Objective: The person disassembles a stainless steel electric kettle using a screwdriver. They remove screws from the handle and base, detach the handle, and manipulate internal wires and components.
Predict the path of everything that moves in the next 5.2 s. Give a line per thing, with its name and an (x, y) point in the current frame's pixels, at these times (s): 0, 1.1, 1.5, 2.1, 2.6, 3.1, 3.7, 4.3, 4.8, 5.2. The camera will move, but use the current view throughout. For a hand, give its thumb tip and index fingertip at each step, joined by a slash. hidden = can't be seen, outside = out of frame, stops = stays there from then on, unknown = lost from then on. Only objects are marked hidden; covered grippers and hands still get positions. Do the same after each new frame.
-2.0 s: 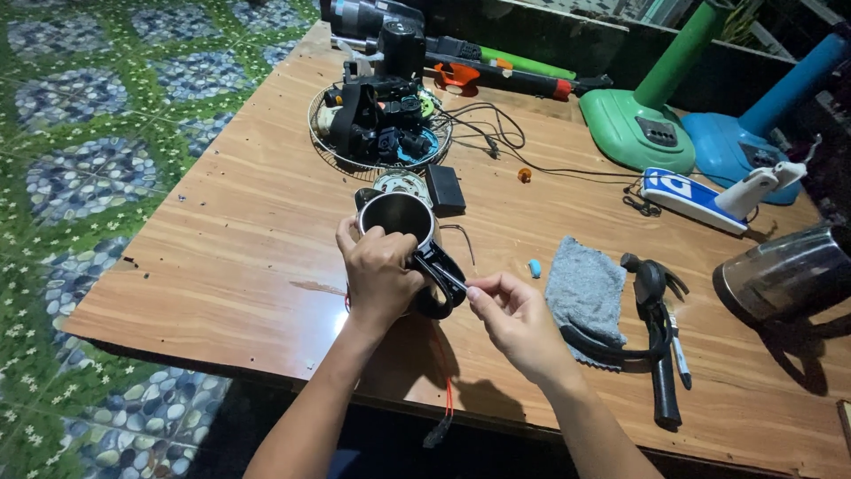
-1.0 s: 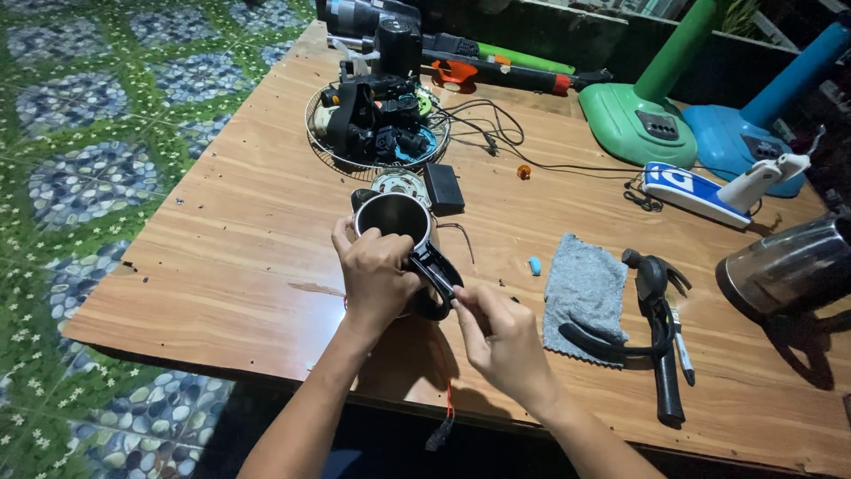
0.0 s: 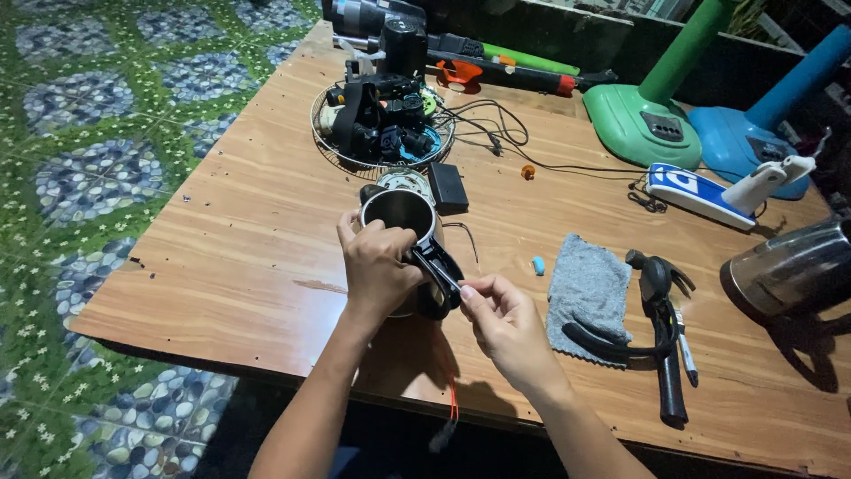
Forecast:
stainless steel kettle with black handle: (406, 253) (402, 249) (416, 254) (421, 255) (417, 256) (411, 252) (408, 251) (415, 260) (422, 259) (425, 260)
slim clear-handled screwdriver: (460, 287) (452, 265) (470, 244) (478, 192) (434, 212) (438, 221) (429, 222) (447, 226) (458, 233) (469, 229)
left hand: (414, 258)/(411, 255) (412, 238)/(392, 242) (422, 235)/(403, 233) (410, 218)/(394, 216) (406, 220)/(391, 222) (404, 218)/(390, 220) (397, 218)/(389, 221) (413, 227)/(406, 222) (416, 229)/(409, 224) (426, 230)/(419, 223)
right hand: (466, 290)/(456, 289) (455, 276)/(448, 262) (462, 257)/(462, 241) (475, 196)/(496, 150) (430, 214)/(434, 181) (424, 218)/(434, 205) (420, 229)/(438, 229) (440, 236)/(458, 228) (468, 240)/(475, 247) (473, 236)/(481, 238)

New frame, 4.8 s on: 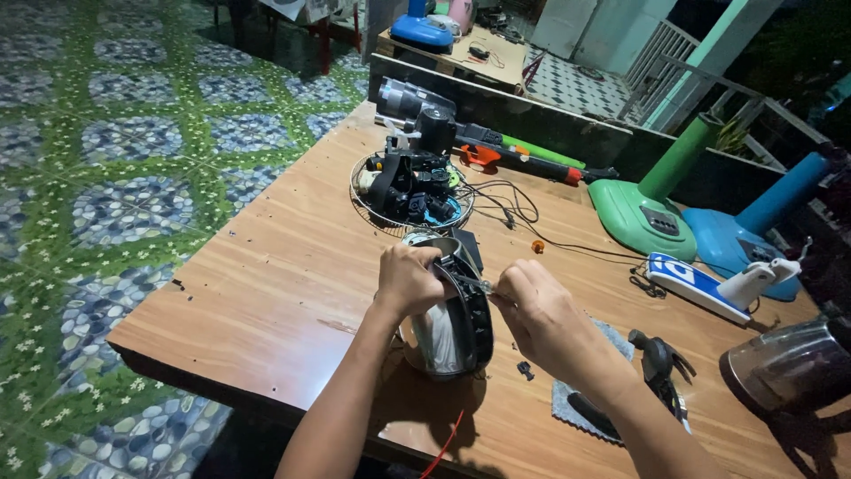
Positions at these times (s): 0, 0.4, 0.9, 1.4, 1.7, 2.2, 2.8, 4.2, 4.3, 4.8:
stainless steel kettle with black handle: (447, 310) (449, 312) (460, 310) (469, 311) (471, 308) (475, 292) stops
slim clear-handled screwdriver: (488, 287) (496, 286) (519, 298) (534, 313) (534, 316) (536, 328) stops
left hand: (444, 283)/(439, 278) (453, 285)/(447, 278) (470, 295)/(456, 289) (465, 303)/(463, 300) (470, 301)/(464, 299) (493, 287)/(466, 300) (497, 289)/(463, 301) (496, 289)/(464, 305) (495, 286)/(463, 304) (511, 294)/(463, 304)
right hand: (495, 295)/(502, 300) (500, 293)/(505, 295) (532, 304)/(535, 304) (542, 327)/(556, 333) (538, 315)/(544, 332) (541, 319)/(549, 340) (537, 326)/(541, 343) stops

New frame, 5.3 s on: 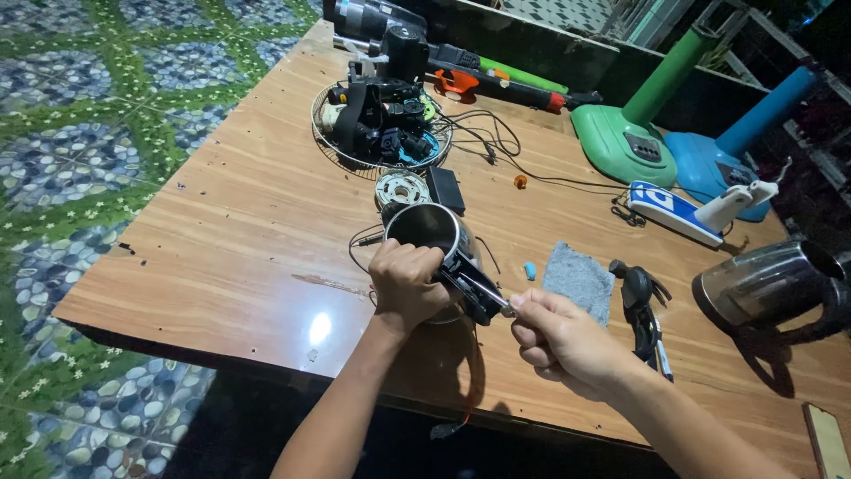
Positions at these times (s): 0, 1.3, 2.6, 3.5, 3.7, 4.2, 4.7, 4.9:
slim clear-handled screwdriver: (508, 306) (506, 304) (504, 314) (511, 319) (504, 312) (520, 319) (500, 309) (505, 312)
left hand: (479, 270)/(425, 281) (462, 264)/(427, 282) (441, 270)/(429, 280) (462, 266)/(432, 283) (453, 270)/(433, 283) (472, 266)/(429, 281) (458, 259)/(431, 280) (455, 262)/(432, 280)
right hand: (514, 298)/(524, 315) (502, 317)/(513, 316) (528, 323)/(488, 296) (502, 325)/(494, 310) (501, 316)/(495, 315) (507, 325)/(492, 301) (505, 322)/(504, 312) (500, 322)/(502, 314)

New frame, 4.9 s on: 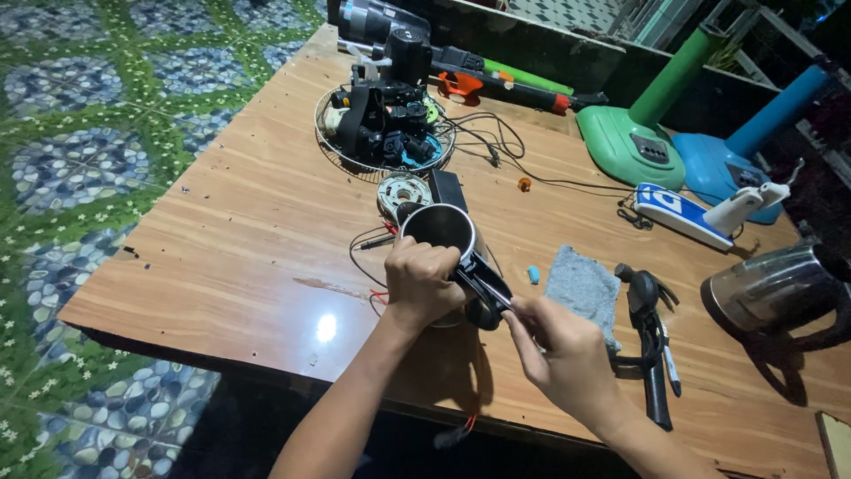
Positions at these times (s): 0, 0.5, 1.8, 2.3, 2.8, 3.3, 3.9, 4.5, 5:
slim clear-handled screwdriver: (513, 311) (498, 300) (524, 285) (522, 279) (550, 274) (484, 250) (522, 267) (535, 271) (554, 288)
left hand: (462, 261)/(440, 279) (465, 259)/(434, 276) (471, 248)/(425, 270) (467, 245)/(422, 268) (475, 251)/(422, 267) (451, 261)/(449, 262) (491, 266)/(473, 262) (477, 266)/(475, 260) (469, 274)/(480, 255)
right hand: (508, 321)/(510, 313) (518, 317)/(505, 298) (511, 296)/(529, 278) (520, 286)/(528, 280) (546, 282)/(568, 257) (494, 255)/(491, 252) (508, 272)/(500, 265) (505, 274)/(503, 271) (520, 286)/(518, 285)

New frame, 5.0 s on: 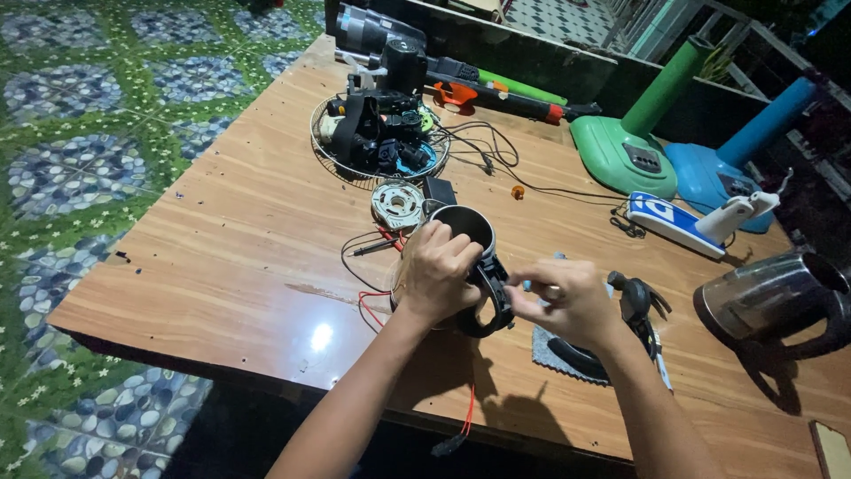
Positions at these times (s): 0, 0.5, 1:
slim clear-handled screwdriver: (545, 291) (545, 315) (550, 309)
right hand: (512, 290)/(511, 289) (534, 313)/(537, 311) (528, 307)/(528, 302)

